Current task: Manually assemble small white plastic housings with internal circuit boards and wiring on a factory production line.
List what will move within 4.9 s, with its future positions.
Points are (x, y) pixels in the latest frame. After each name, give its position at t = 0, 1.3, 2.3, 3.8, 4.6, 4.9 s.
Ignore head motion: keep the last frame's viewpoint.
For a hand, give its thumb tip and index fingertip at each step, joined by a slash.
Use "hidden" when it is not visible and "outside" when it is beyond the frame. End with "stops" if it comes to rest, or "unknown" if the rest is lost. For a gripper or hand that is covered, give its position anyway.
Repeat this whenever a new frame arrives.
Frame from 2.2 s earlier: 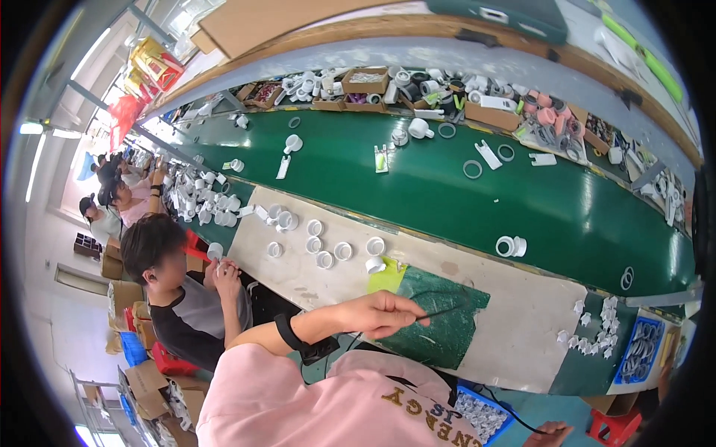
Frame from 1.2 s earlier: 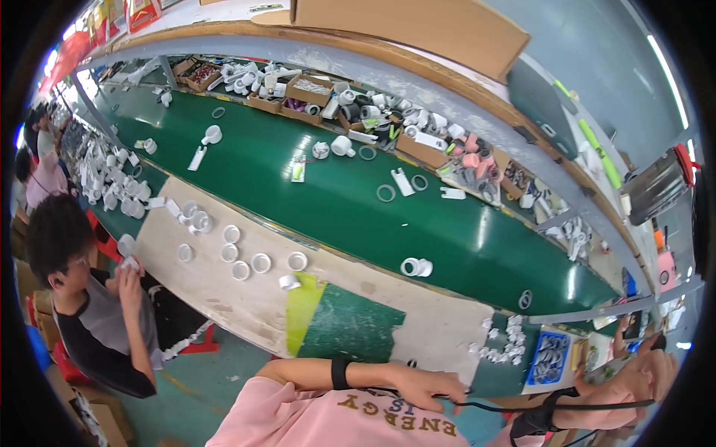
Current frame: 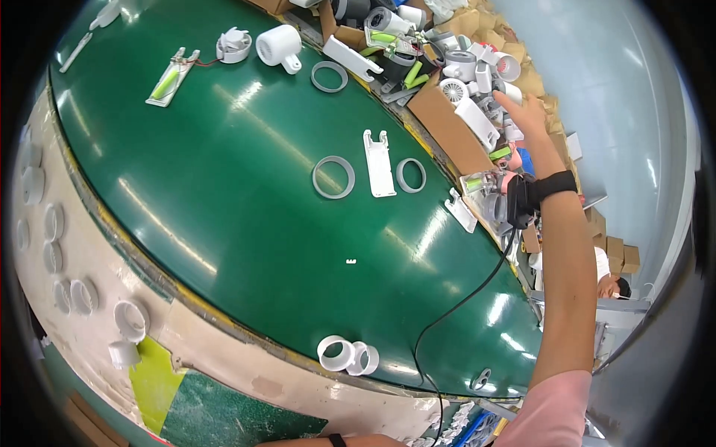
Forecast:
white mini fan assembly with grey rim: (507, 94) (537, 117) (550, 91) (497, 130) stops
white fan housing with wired grille and handle: hidden (450, 77) (450, 77) (450, 77) (419, 44) (495, 76)
left hand: outside outside outside outside outside (429, 446)/(425, 446)
right hand: (496, 97)/(519, 94) (553, 120)/(524, 124) (560, 92)/(548, 90) (524, 118)/(513, 129) (440, 70)/(447, 71) (506, 80)/(514, 87)

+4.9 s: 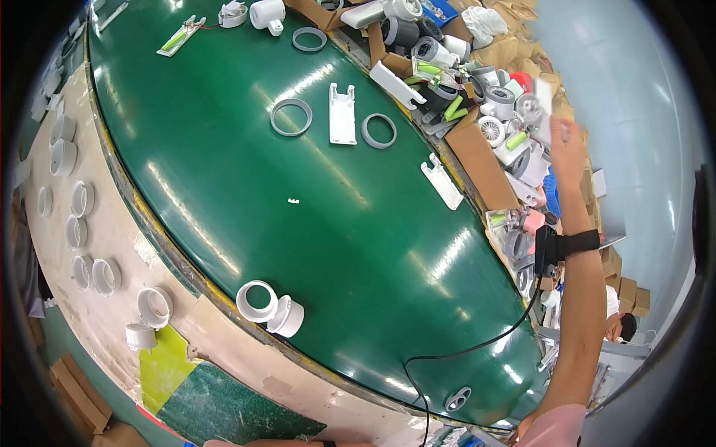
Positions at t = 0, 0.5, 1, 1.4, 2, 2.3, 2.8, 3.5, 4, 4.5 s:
white fan housing with wired grille and handle: (538, 111) (547, 139) hidden hidden hidden hidden hidden hidden hidden hidden
right hand: (548, 119)/(555, 126) (568, 188)/(572, 179) outside outside outside outside outside outside outside outside

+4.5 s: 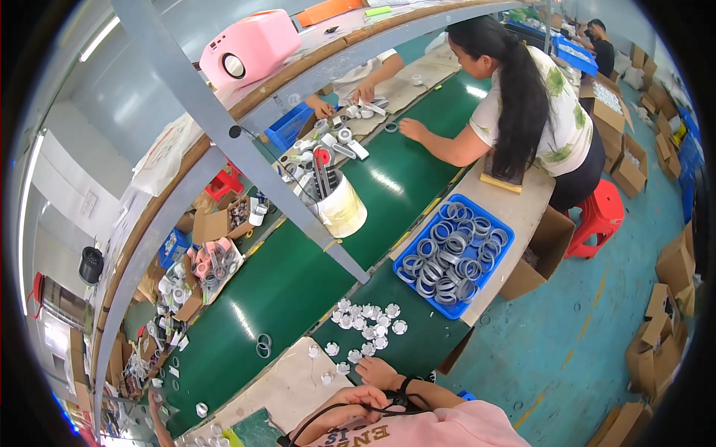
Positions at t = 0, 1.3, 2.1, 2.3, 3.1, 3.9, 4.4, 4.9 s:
pair of grey plastic rings: (264, 345) (264, 345) (264, 345) (264, 345) (264, 345) (264, 345) (247, 361) (257, 355)
left hand: (364, 417)/(384, 405) (382, 402)/(386, 400) (381, 401)/(380, 400) (374, 406)/(378, 400) (372, 409)/(384, 404) (283, 431)/(305, 431) (258, 423)/(282, 426) (298, 431)/(321, 434)
right hand: (364, 379)/(362, 371) (368, 377)/(365, 370) (374, 374)/(371, 370) (375, 369)/(372, 366) (371, 373)/(368, 370) (266, 370)/(256, 366) (264, 360)/(265, 358) (275, 355)/(267, 351)

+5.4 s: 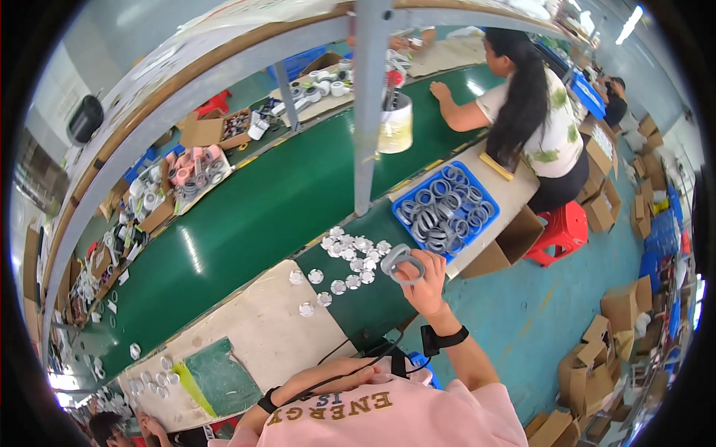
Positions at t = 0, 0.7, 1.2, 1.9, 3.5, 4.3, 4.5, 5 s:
left hand: (376, 371)/(382, 372) (382, 361)/(385, 364) (377, 360)/(381, 364) (378, 387)/(379, 390) (370, 363)/(366, 370) (372, 361)/(371, 367) (371, 361)/(371, 366) (374, 355)/(375, 361)
right hand: (400, 271)/(403, 264) (391, 299)/(390, 299) stops

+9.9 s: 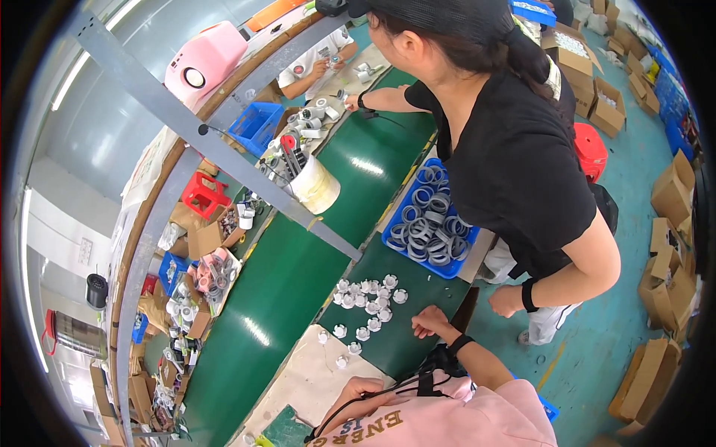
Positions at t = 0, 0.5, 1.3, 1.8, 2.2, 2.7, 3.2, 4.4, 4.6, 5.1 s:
left hand: (393, 395)/(375, 404) (394, 395)/(377, 407) (393, 395)/(381, 407) (393, 397)/(377, 408) (394, 396)/(381, 410) (394, 393)/(389, 408) (348, 380)/(382, 399) (315, 382)/(316, 376) (308, 370)/(310, 368) (325, 345)/(323, 343)
right hand: (415, 324)/(416, 328) (415, 323)/(417, 327) (416, 322)/(418, 327) (417, 320)/(418, 325) (418, 321)/(420, 326) (420, 317)/(421, 323) (423, 316)/(424, 321) (302, 248)/(304, 245) (306, 239)/(308, 232) (332, 237)/(333, 230)

